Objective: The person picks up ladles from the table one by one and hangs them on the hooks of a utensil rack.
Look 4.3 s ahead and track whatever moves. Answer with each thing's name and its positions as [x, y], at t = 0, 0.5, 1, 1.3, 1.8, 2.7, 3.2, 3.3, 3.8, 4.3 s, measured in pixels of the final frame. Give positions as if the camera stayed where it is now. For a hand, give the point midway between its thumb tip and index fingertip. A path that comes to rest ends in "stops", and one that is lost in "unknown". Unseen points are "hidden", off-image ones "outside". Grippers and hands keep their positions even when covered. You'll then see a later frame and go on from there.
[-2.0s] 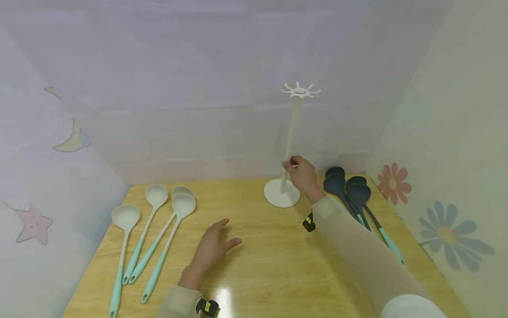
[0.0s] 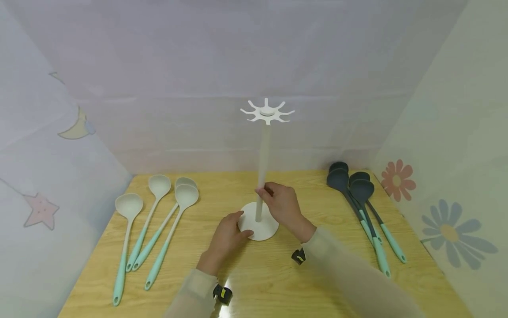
white utensil rack: [263, 170] [257, 179] stops
left hand: [252, 223] [252, 226] [253, 230] [253, 230] [255, 227] [256, 192] [265, 186] stops
right hand: [262, 191] [257, 202] [256, 205] [256, 206] [257, 208] [272, 217] [279, 218] [283, 217] [318, 212] [357, 216]

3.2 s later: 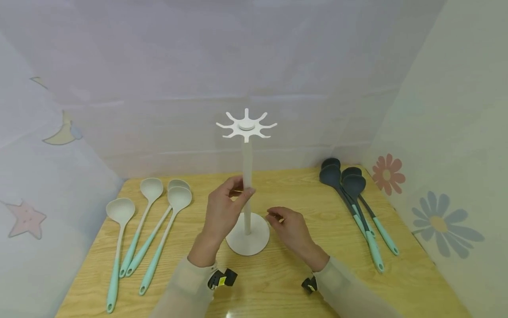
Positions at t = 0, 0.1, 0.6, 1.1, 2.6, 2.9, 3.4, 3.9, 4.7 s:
dark ladle with mint handle: [364, 220] [364, 220] [364, 220] [364, 220] [352, 208] [345, 202] [336, 195] [328, 190] [291, 199]
right hand: [272, 217] [276, 216] [311, 209] [349, 212] [352, 209] [344, 202] [336, 195] [328, 184] [283, 191]

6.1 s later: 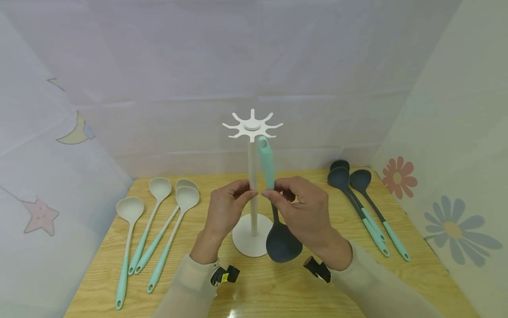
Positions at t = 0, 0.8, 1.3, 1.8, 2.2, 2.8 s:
dark ladle with mint handle: [272, 197] [264, 198] [257, 193] [256, 191] stops
left hand: [262, 189] [262, 188] [260, 187] [260, 188] [257, 186] [238, 140]
right hand: [272, 192] [261, 189] [257, 187] [256, 185] [258, 187] [282, 185]

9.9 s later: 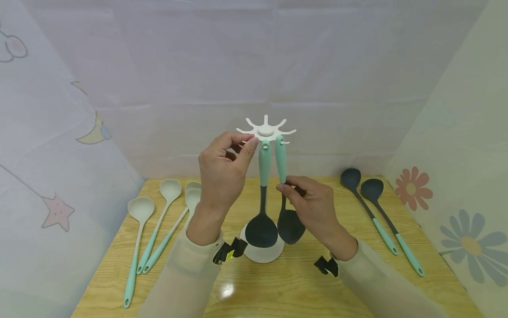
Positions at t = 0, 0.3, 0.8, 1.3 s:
right hand: [284, 188] [282, 189] [282, 189] [305, 190]

